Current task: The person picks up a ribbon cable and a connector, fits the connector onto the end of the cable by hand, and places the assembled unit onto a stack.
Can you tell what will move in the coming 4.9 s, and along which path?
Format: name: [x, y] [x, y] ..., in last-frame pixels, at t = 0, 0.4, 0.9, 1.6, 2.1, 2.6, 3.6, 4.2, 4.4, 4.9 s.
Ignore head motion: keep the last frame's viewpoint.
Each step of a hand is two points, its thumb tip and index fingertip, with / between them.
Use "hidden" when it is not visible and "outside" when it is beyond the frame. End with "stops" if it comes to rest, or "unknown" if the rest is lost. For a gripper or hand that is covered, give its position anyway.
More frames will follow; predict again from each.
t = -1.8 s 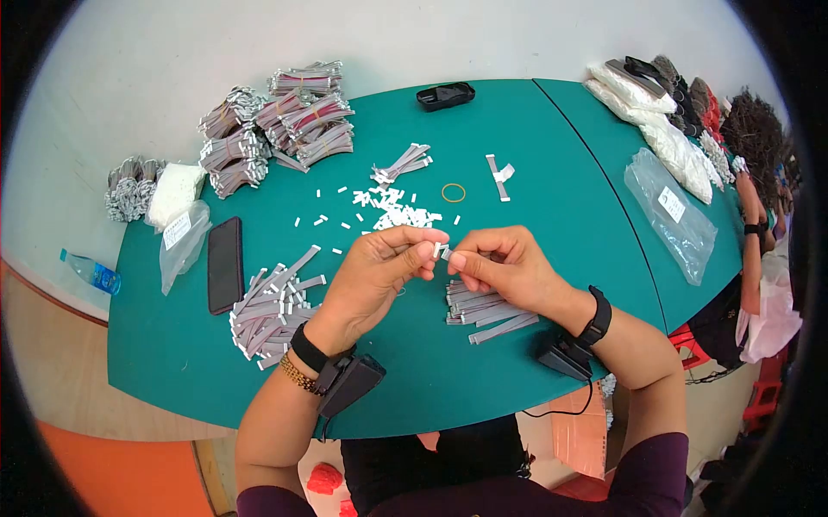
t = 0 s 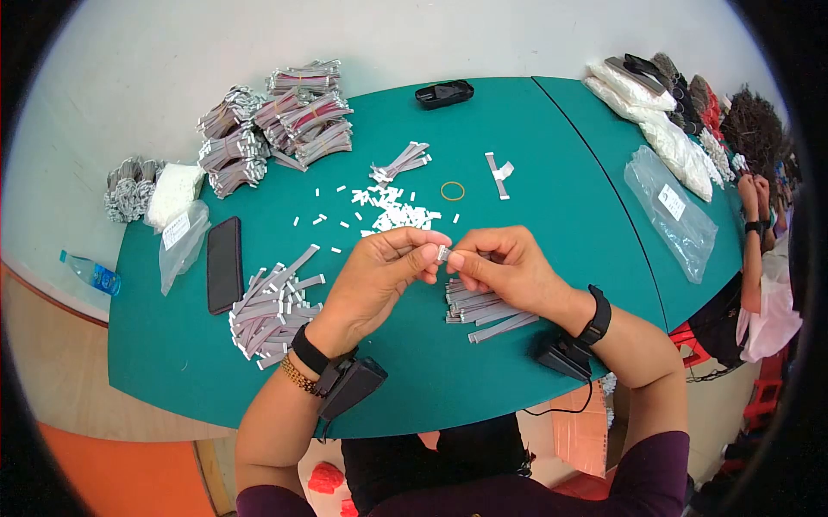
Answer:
grey ribbon cable: [446, 256] [446, 256] [448, 257] [448, 257] [450, 259] [445, 261] hidden hidden [441, 249] [447, 235]
left hand: [435, 250]/[447, 243] [434, 250]/[448, 244] [439, 253]/[448, 245] [436, 253]/[447, 245] [444, 254]/[449, 248] [443, 249]/[433, 271] [447, 249]/[431, 273] [447, 246]/[431, 270] [430, 231]/[425, 259] [430, 242]/[425, 250]
right hand: [455, 259]/[455, 276] [453, 258]/[456, 275] [456, 261]/[458, 279] [455, 260]/[457, 277] [454, 263]/[460, 282] [452, 265]/[456, 283] [451, 268]/[455, 285] [450, 260]/[460, 283] [452, 255]/[455, 274] [470, 224]/[470, 232]

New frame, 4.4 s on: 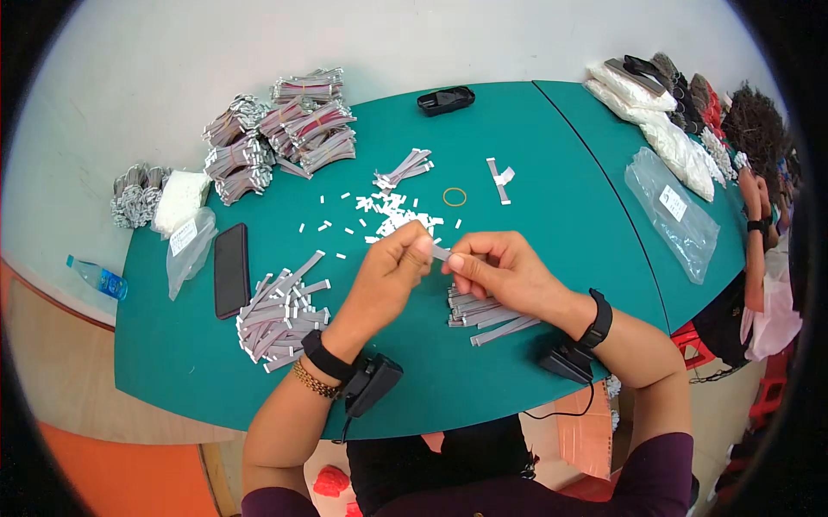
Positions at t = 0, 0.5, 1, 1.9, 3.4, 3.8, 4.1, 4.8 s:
grey ribbon cable: [442, 255] [448, 240] [482, 242] [471, 261] [468, 272] stops
small white connector: hidden hidden [477, 279] hidden hidden [492, 291] [490, 294] hidden
left hand: [431, 237]/[427, 264] [431, 247]/[426, 256] [447, 272]/[447, 262] [431, 244]/[436, 238] [441, 247]/[442, 246] stops
right hand: [453, 260]/[456, 279] [470, 229]/[471, 237] [481, 207]/[473, 222] [459, 246]/[452, 262] stops

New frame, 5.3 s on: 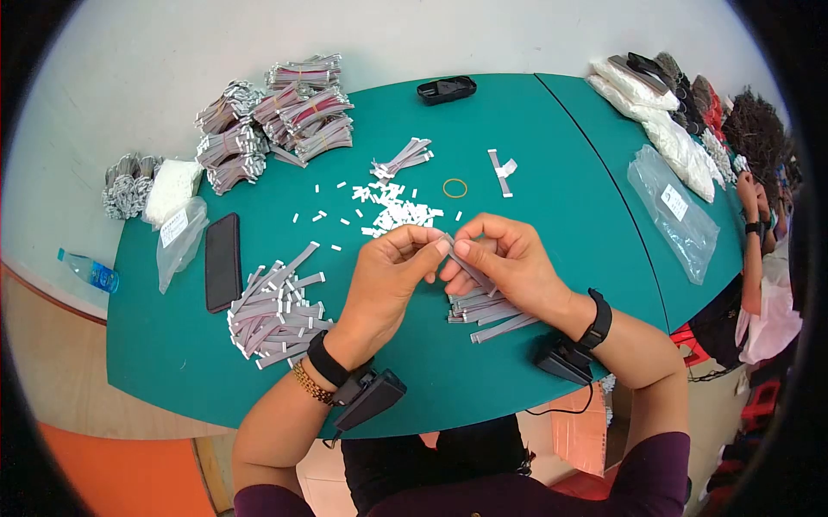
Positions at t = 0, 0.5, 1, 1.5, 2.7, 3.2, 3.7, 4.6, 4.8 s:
grey ribbon cable: [471, 268] [470, 269] [461, 256] [453, 242] [454, 245] [455, 246] [458, 240] [452, 249] [451, 251]
left hand: [445, 244]/[447, 242] [448, 245]/[448, 241] [444, 244]/[446, 246] [440, 240]/[448, 245] [439, 240]/[442, 239] [445, 247]/[448, 243] [423, 234]/[435, 222] [431, 236]/[437, 242] [433, 237]/[443, 237]
right hand: [461, 243]/[454, 250] [462, 248]/[456, 253] [456, 255]/[450, 270] [462, 246]/[454, 260] [461, 249]/[452, 260] [460, 251]/[454, 264] [464, 245]/[454, 254] [460, 253]/[452, 266] [459, 255]/[451, 267]

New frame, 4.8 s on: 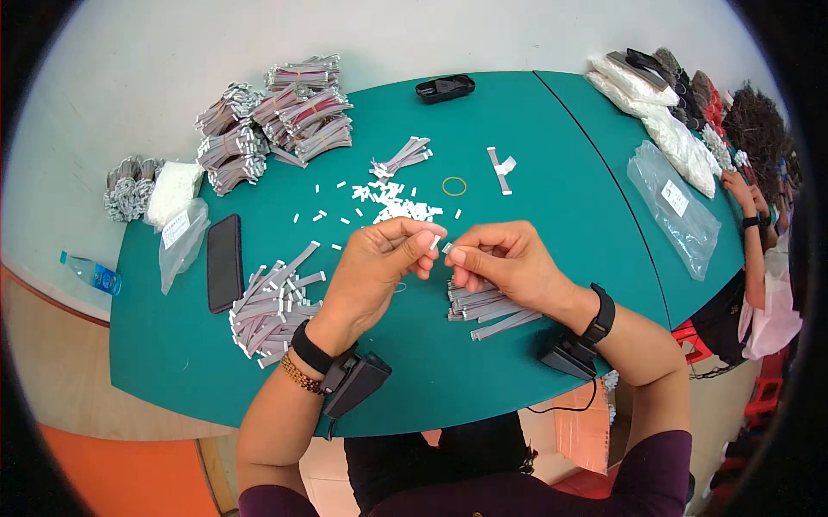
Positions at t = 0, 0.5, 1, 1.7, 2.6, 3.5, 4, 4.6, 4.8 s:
small white connector: [435, 242] [441, 247] [443, 248] [444, 248] [450, 254] [449, 246] [450, 254] stops
left hand: [431, 235]/[441, 235] [438, 239]/[447, 240] [439, 240]/[450, 241] [439, 241]/[450, 241] [449, 249]/[452, 247] [443, 236]/[439, 262] [448, 245]/[435, 264] [447, 245]/[439, 266] [443, 237]/[433, 269]

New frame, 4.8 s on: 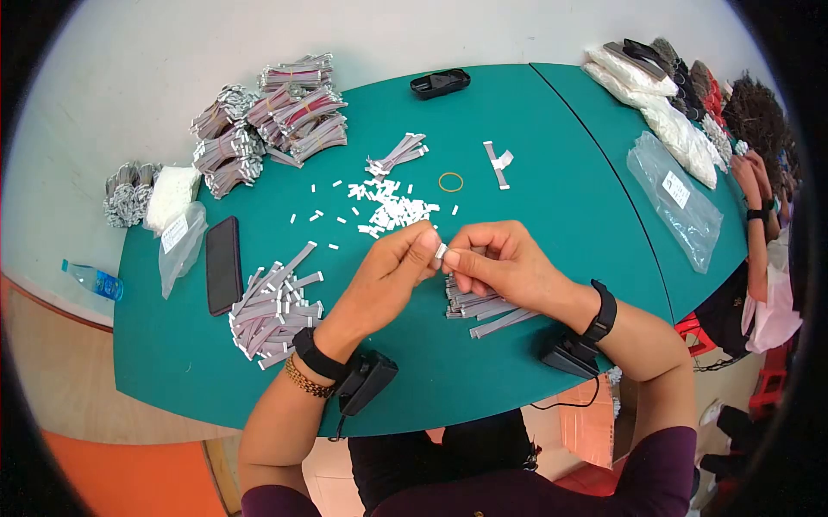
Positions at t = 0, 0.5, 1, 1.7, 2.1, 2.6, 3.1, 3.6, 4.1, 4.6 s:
grey ribbon cable: [445, 253] [443, 254] [442, 255] [438, 246] [441, 238] [438, 238] [435, 238] [420, 225] [257, 288] hidden
small white connector: [441, 251] [446, 261] [438, 252] [430, 238] [426, 230] [424, 231] [421, 232] hidden hidden hidden
left hand: [437, 235]/[428, 267] [444, 247]/[431, 274] [436, 233]/[425, 268] [423, 224]/[413, 255] [420, 216]/[421, 248] [418, 218]/[414, 248] [416, 216]/[412, 247] [374, 191]/[369, 225] [226, 286]/[230, 316] [272, 270]/[266, 296]
right hand: [450, 257]/[452, 275] [448, 266]/[453, 283] [446, 257]/[449, 274] [450, 252]/[456, 276] [454, 244]/[459, 268] [453, 246]/[454, 266] [455, 248]/[448, 263] [472, 199]/[461, 238] [462, 215]/[465, 251] [465, 213]/[471, 239]

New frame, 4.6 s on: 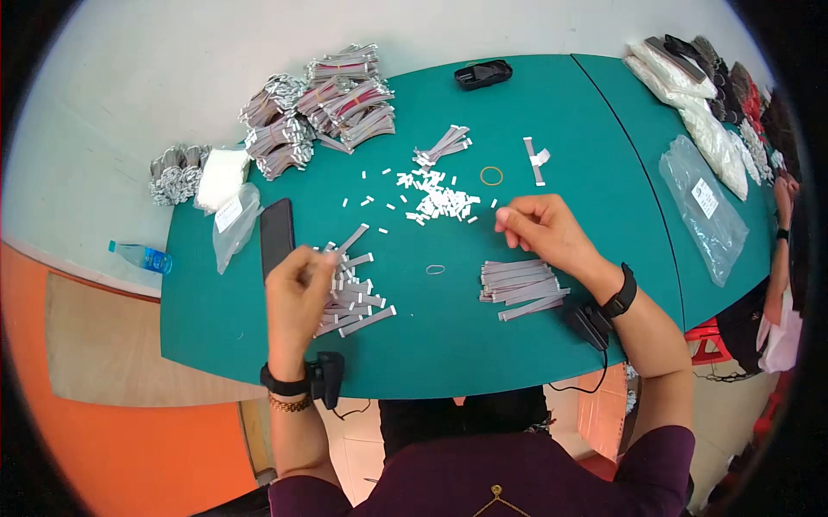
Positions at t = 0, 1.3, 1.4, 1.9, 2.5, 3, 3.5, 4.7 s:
left hand: [331, 257]/[326, 279] [455, 219]/[454, 214] [456, 214]/[456, 212] [468, 232]/[473, 227] [473, 239]/[474, 238] stops
right hand: [501, 214]/[505, 236] [511, 249]/[516, 245] [509, 237]/[515, 237] [500, 221]/[503, 228] [484, 243]/[482, 251] [485, 241]/[480, 250] [485, 241]/[478, 251] [483, 247]/[479, 256]

